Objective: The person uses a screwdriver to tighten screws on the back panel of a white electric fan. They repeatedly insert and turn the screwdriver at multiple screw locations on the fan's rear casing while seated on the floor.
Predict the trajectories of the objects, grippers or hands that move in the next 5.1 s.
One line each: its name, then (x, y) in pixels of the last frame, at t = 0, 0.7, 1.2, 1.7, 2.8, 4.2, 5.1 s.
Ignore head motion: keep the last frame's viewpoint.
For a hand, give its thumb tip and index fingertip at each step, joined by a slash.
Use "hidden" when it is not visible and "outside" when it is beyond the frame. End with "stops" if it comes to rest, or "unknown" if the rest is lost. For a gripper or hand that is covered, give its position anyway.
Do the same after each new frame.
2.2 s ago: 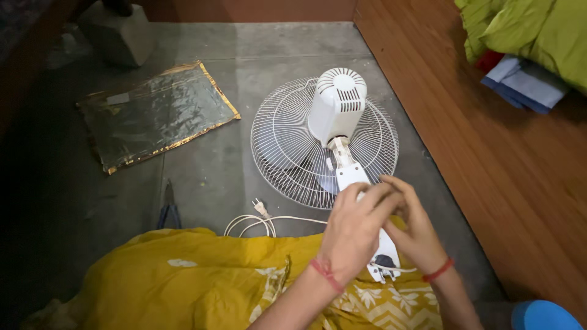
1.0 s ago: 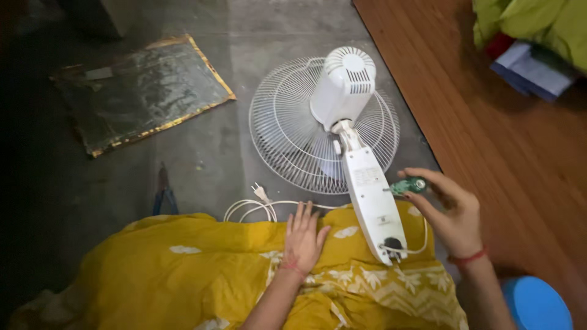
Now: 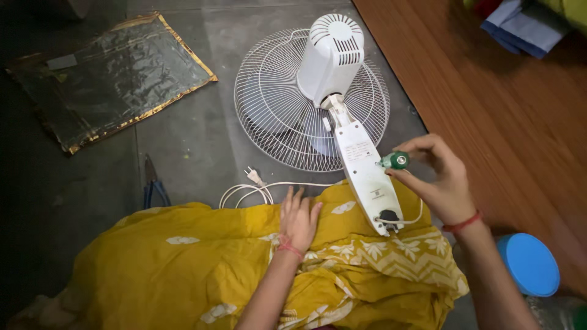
green-handled screwdriver: (394, 160) (496, 163) (444, 245) (442, 248) (388, 253) (390, 245) (405, 235)
left hand: (320, 204)/(310, 200) (317, 203)/(309, 201) (315, 203)/(309, 199) (316, 203)/(309, 198) (407, 260)/(394, 235) (404, 248)/(380, 240) (390, 261)/(401, 234)
right hand: (390, 169)/(400, 148) (480, 166)/(502, 150) (436, 254)/(438, 232) (431, 257)/(433, 234) (406, 232)/(404, 209) (374, 194)/(381, 165) (401, 185)/(385, 169)

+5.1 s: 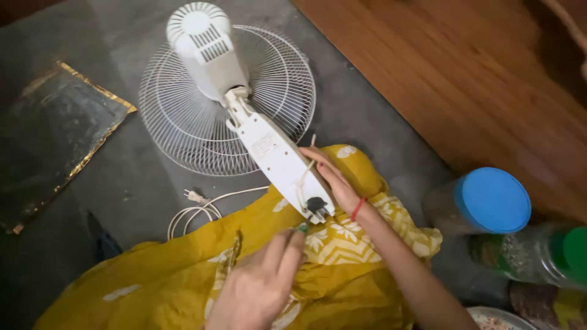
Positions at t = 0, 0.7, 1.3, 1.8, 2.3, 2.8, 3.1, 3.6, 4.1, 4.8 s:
left hand: (293, 263)/(296, 231) (305, 252)/(292, 247) (311, 247)/(290, 245) (290, 261)/(291, 246) (288, 217)/(297, 253) (259, 228)/(295, 250) (297, 205)/(296, 253) (278, 224)/(302, 254) (288, 231)/(307, 246) (270, 240)/(300, 262)
right hand: (319, 165)/(303, 152) (317, 175)/(301, 152) (343, 183)/(333, 148) (303, 248)/(289, 222) (328, 248)/(321, 243) (307, 238)/(309, 233) (322, 241)/(323, 238) (320, 231)/(315, 214) (320, 234)/(317, 222) (318, 238)/(317, 235)

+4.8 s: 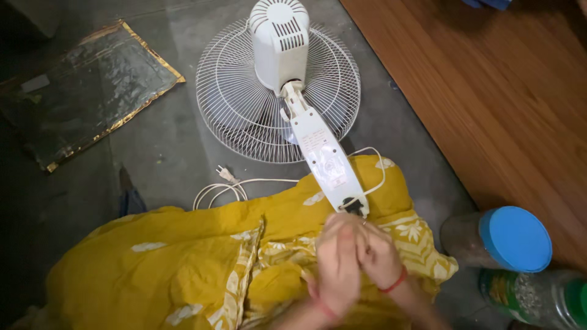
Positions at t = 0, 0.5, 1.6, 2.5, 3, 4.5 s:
left hand: (353, 225)/(362, 254) (344, 232)/(346, 266) (356, 217)/(352, 256) (340, 245)/(361, 261) (367, 234)/(368, 247) (374, 251)/(355, 237)
right hand: (355, 240)/(354, 237) (344, 248)/(340, 231) (356, 245)/(354, 242) (341, 255)/(340, 239) (365, 257)/(362, 247) (390, 229)/(396, 204)

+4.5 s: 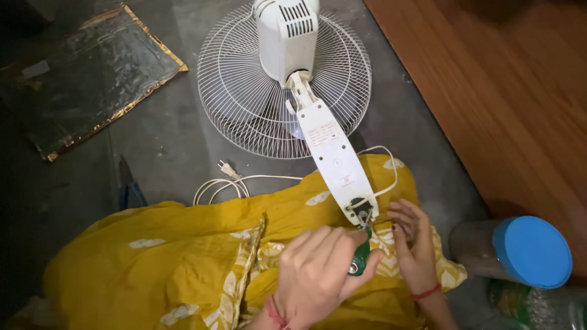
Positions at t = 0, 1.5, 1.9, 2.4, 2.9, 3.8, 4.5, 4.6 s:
green-handled screwdriver: (360, 252) hidden (396, 228) (395, 211) (395, 210) (395, 209) (390, 207) (388, 208)
left hand: (378, 254)/(359, 239) (384, 245)/(374, 226) (389, 249)/(406, 238) (390, 239)/(399, 225) (389, 230)/(392, 216) (387, 240)/(400, 226) (382, 238)/(401, 222) (379, 245)/(402, 224)
right hand: (396, 228)/(403, 202) (371, 237)/(376, 221) (379, 234)/(387, 221) (383, 226)/(387, 210) (382, 217)/(386, 202) (384, 216)/(388, 208) (383, 222)/(385, 205) (383, 219)/(385, 202)

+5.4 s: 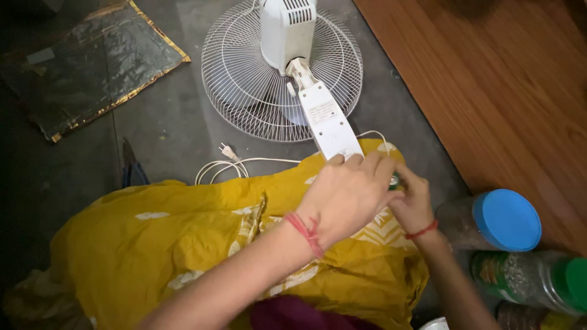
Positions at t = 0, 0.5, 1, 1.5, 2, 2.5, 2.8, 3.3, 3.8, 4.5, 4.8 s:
left hand: (391, 198)/(382, 175) (384, 197)/(388, 172) (398, 199)/(401, 186) (400, 184)/(389, 163) (381, 186)/(401, 170) (387, 197)/(400, 187) (400, 193)/(393, 173) (398, 194)/(416, 181) (393, 192)/(401, 185) (382, 187)/(408, 168) (391, 185)/(401, 170)
right hand: (382, 188)/(387, 170) (384, 192)/(385, 161) (390, 203)/(391, 194) (388, 198)/(394, 176) (397, 198)/(393, 175) (397, 198)/(389, 172) (389, 198)/(388, 183) (396, 193)/(388, 179) (393, 193)/(389, 173) (398, 195)/(393, 176) (387, 193)/(393, 177)

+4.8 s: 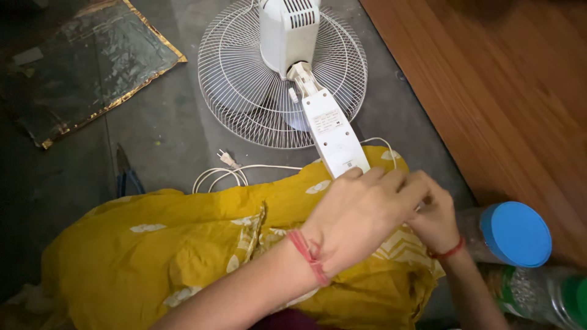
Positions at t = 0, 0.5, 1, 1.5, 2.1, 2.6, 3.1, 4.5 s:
green-handled screwdriver: (405, 193) (412, 198) (419, 204) (417, 201) (420, 206) hidden hidden (406, 203)
left hand: (402, 209)/(414, 193) (413, 216)/(403, 193) (401, 203)/(410, 184) (407, 211)/(409, 182) (396, 209)/(404, 197) (395, 208)/(401, 193) (387, 212)/(390, 196) (396, 231)/(400, 225)

